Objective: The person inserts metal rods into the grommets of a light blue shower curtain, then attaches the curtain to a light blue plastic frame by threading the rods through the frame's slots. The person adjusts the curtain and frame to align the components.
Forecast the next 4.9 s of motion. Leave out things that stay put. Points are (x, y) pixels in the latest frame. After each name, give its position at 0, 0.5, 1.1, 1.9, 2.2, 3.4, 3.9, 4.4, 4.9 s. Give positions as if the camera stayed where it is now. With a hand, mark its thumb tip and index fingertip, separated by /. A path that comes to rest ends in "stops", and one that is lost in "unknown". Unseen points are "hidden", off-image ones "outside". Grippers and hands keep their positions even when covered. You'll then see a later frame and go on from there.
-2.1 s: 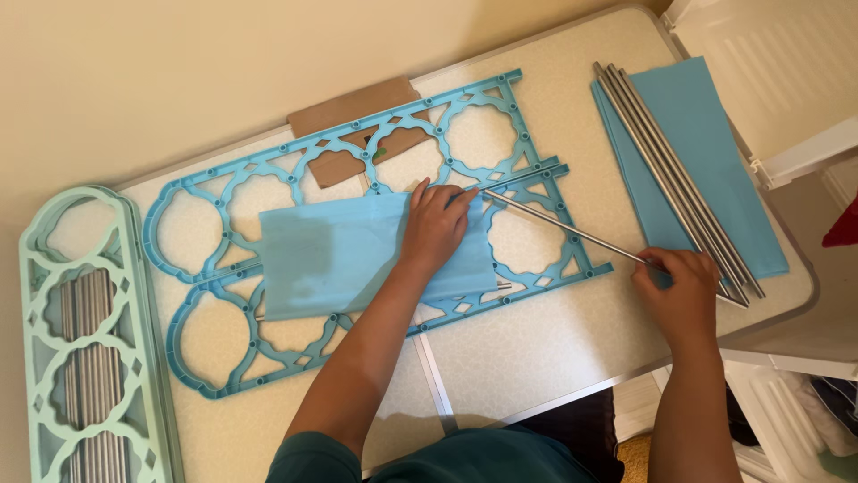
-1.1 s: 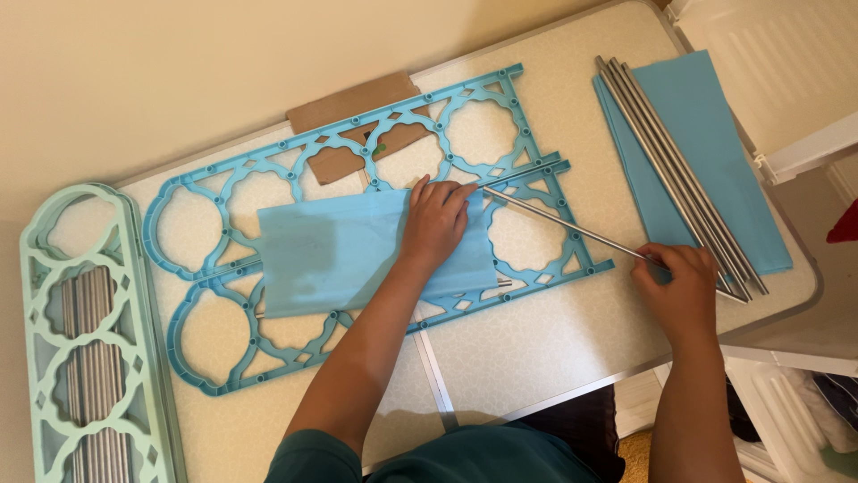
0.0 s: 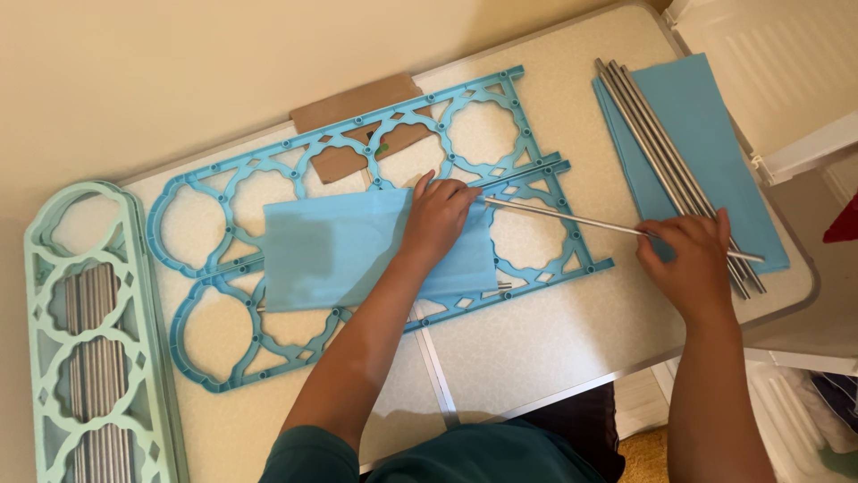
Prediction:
metal rod: (622, 229) (603, 195) (515, 202) (501, 200) (503, 209) (508, 207) (506, 207) (389, 204) (387, 204)
left hand: (470, 200)/(478, 195) (479, 199)/(486, 197) (494, 205)/(496, 200) (490, 200)/(494, 195) (475, 214)/(476, 196) (470, 244)/(450, 199) stops
right hand: (639, 239)/(641, 231) (614, 198)/(611, 191) (549, 209)/(555, 189) (570, 217)/(581, 193) (581, 208)/(589, 196) (554, 223)/(560, 206) (516, 227)/(521, 210) (501, 226)/(505, 208) (497, 227)/(502, 208)

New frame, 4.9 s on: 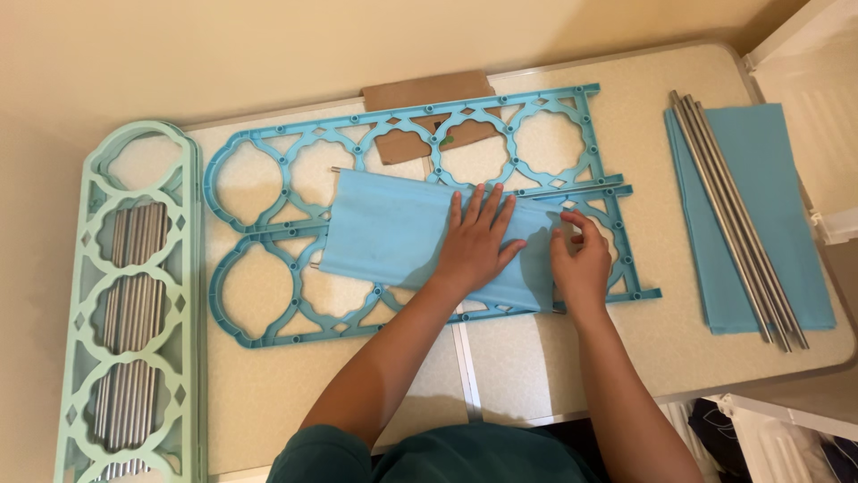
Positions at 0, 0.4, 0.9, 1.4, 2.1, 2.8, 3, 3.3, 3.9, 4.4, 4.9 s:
light blue fabric sheet: (434, 241) (437, 241) (448, 250) (455, 246) (455, 253) (493, 246) (493, 243) (502, 244) (557, 226) (624, 196) (579, 276)
metal rod: (449, 192) (456, 192) (461, 203) (462, 198) (466, 209) (488, 202) (485, 199) (485, 199) (543, 222) hidden hidden
blue plastic frame panel: (428, 268) (428, 268) (428, 268) (428, 268) (428, 268) (428, 268) (428, 268) (428, 268) (425, 303) (425, 315) (427, 311)
left hand: (524, 243)/(510, 196) (520, 237)/(516, 196) (406, 306)/(407, 285) (368, 308)/(375, 282) (367, 306)/(377, 282) (378, 299)/(385, 281) (382, 299)/(384, 277) (392, 304)/(393, 284) (382, 338)/(378, 312) (393, 343)/(388, 313) (482, 299)/(521, 293)
right hand: (555, 233)/(562, 217) (560, 252)/(585, 221) (557, 296)/(573, 268) (553, 303)/(573, 277) (560, 293)/(581, 257) (629, 252)/(639, 233) (633, 246)/(627, 230) (525, 274)/(518, 270) (569, 239)/(563, 224) (622, 207)/(616, 183) (636, 232)/(601, 187)

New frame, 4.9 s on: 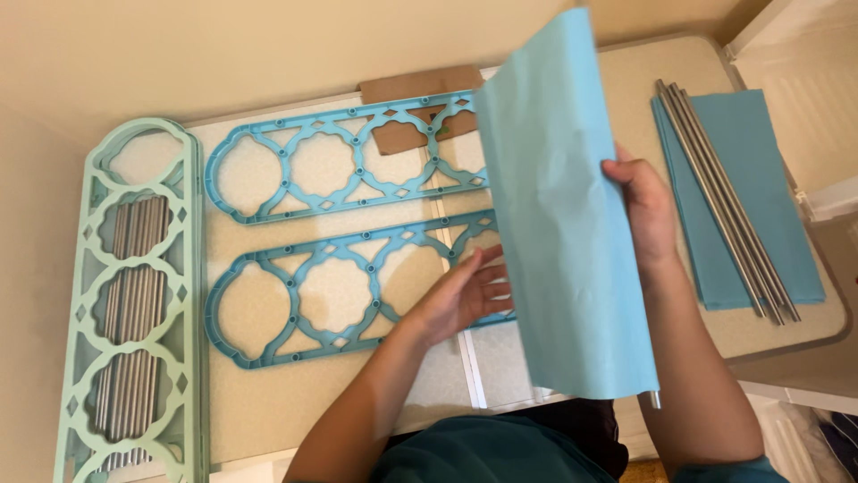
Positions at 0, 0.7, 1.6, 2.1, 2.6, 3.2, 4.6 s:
light blue fabric sheet: (566, 215) (552, 242) (507, 235) (529, 213) (540, 188) (542, 150) (718, 139)
metal rod: hidden (573, 244) (493, 213) (510, 193) (495, 177) (520, 182) (752, 164)
left hand: (477, 246)/(514, 246) (518, 255)/(499, 218) (494, 233)/(500, 194) (515, 213)/(522, 171) (506, 220)/(504, 183) (563, 228)/(551, 195) (694, 254)/(682, 235)
right hand: (614, 165)/(582, 132) (569, 202)/(551, 181) (555, 245)/(549, 221) (553, 282)/(531, 276) (593, 257)/(588, 231) (606, 183)/(603, 162) (699, 281)/(718, 250)

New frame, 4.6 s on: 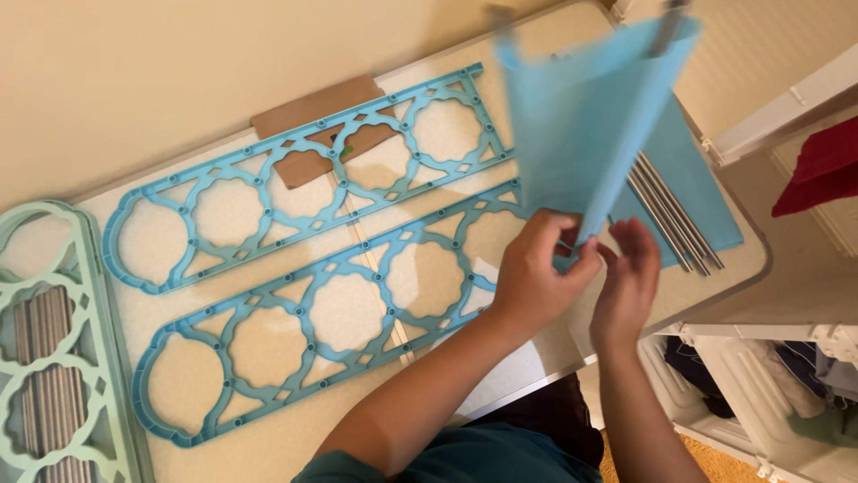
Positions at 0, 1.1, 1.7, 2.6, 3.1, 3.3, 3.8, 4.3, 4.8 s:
light blue fabric sheet: (590, 121) (621, 125) (641, 120) (661, 102) (665, 108) (669, 111) (665, 125) (666, 125) (683, 126)
metal rod: (627, 141) (684, 138) (702, 145) (736, 140) (738, 153) (735, 156) (722, 170) (722, 179) (745, 181)
left hand: (596, 243)/(581, 225) (524, 209)/(539, 181) (540, 195)/(544, 190) (517, 149)/(524, 136) (520, 155)/(525, 140) (519, 157)/(521, 142) (521, 156)/(524, 140) (517, 159)/(520, 143) (519, 163)/(521, 150)
right hand: (619, 258)/(631, 222) (592, 237)/(589, 217) (597, 233)/(594, 222) (586, 224)/(580, 210) (582, 235)/(578, 221) (580, 240)/(578, 227) (582, 240)/(581, 238) (580, 239)/(586, 228) (575, 250)/(592, 225)

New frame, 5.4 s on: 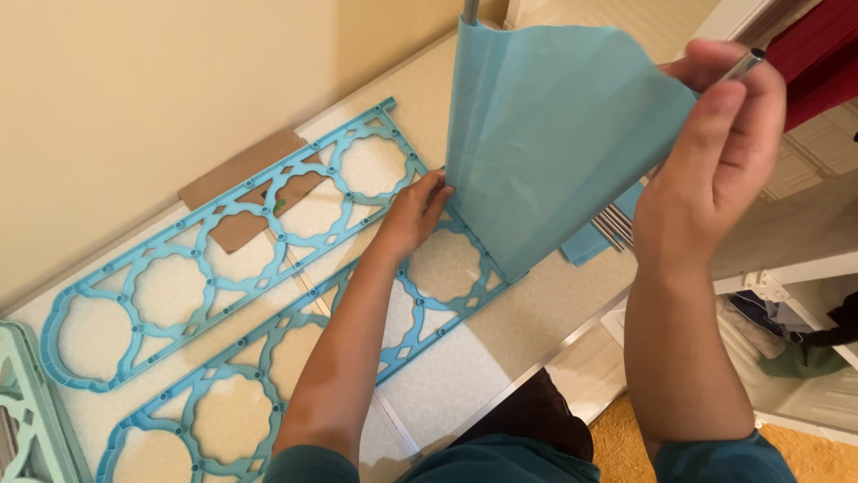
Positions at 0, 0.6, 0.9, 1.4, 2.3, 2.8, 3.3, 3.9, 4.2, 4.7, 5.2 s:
light blue fabric sheet: (552, 141) (545, 146) (525, 156) (527, 141) (526, 157) (521, 169) (509, 167) (514, 136) (520, 142) (522, 163) (507, 159)
metal rod: (637, 164) (613, 192) (574, 214) (583, 211) (596, 233) (557, 248) (537, 248) (553, 208) (557, 216) (569, 234) (545, 225)
left hand: (449, 190)/(451, 177) (449, 185)/(451, 172) (448, 183)/(450, 173) (449, 182)/(452, 166) outside/(516, 22) outside/(474, 20) outside/(482, 21) outside outside/(457, 14) outside/(444, 21) (443, 3)/(432, 27)
right hand: (724, 95)/(697, 68) (715, 117)/(671, 123) (665, 176)/(631, 170) (654, 142)/(624, 137) (646, 152)/(612, 167) (632, 208)/(602, 203) (603, 195)/(581, 199) (601, 107)/(598, 108) (617, 120)/(596, 140) (641, 178)/(605, 188) (616, 141)/(588, 142)

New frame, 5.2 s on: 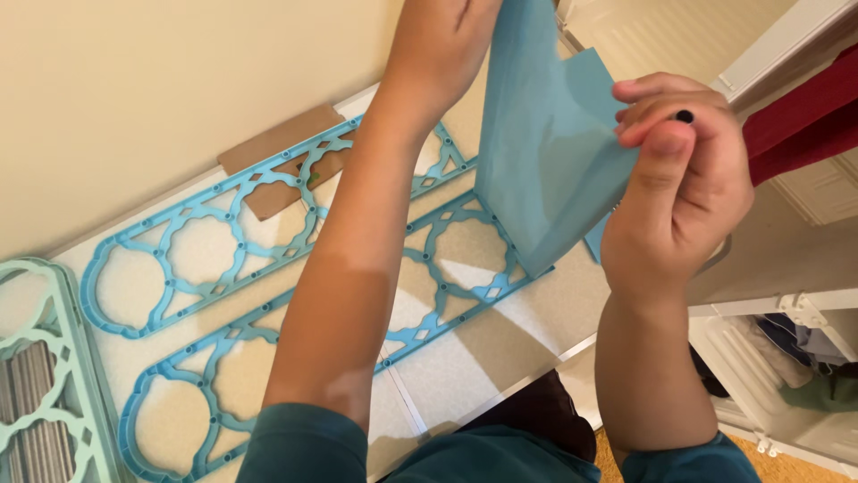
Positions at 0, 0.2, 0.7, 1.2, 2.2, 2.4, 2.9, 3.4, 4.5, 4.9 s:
light blue fabric sheet: (543, 148) (534, 135) (546, 112) (570, 99) (506, 147) stops
metal rod: (607, 199) (593, 189) (601, 156) (627, 142) (567, 195) stops
blue plastic frame panel: (335, 330) (335, 330) (335, 330) (327, 305) (324, 313) (323, 316) (327, 324) (326, 324) (339, 329) (337, 323)
left hand: outside/(483, 4) outside (412, 232)/(402, 195) (405, 282)/(399, 255) (405, 282)/(401, 257) (385, 294)/(376, 266) (352, 321)/(338, 294) (310, 328)/(299, 304) (252, 284)/(228, 265) (300, 332)/(283, 308)
right hand: (672, 132)/(638, 132) (634, 120)/(648, 92) (537, 198)/(549, 180) (547, 207)/(545, 199) (466, 284)/(467, 255) (439, 275)/(439, 247) (435, 275)/(433, 252) (422, 269)/(419, 242) (393, 213)/(391, 189) (421, 244)/(419, 222)

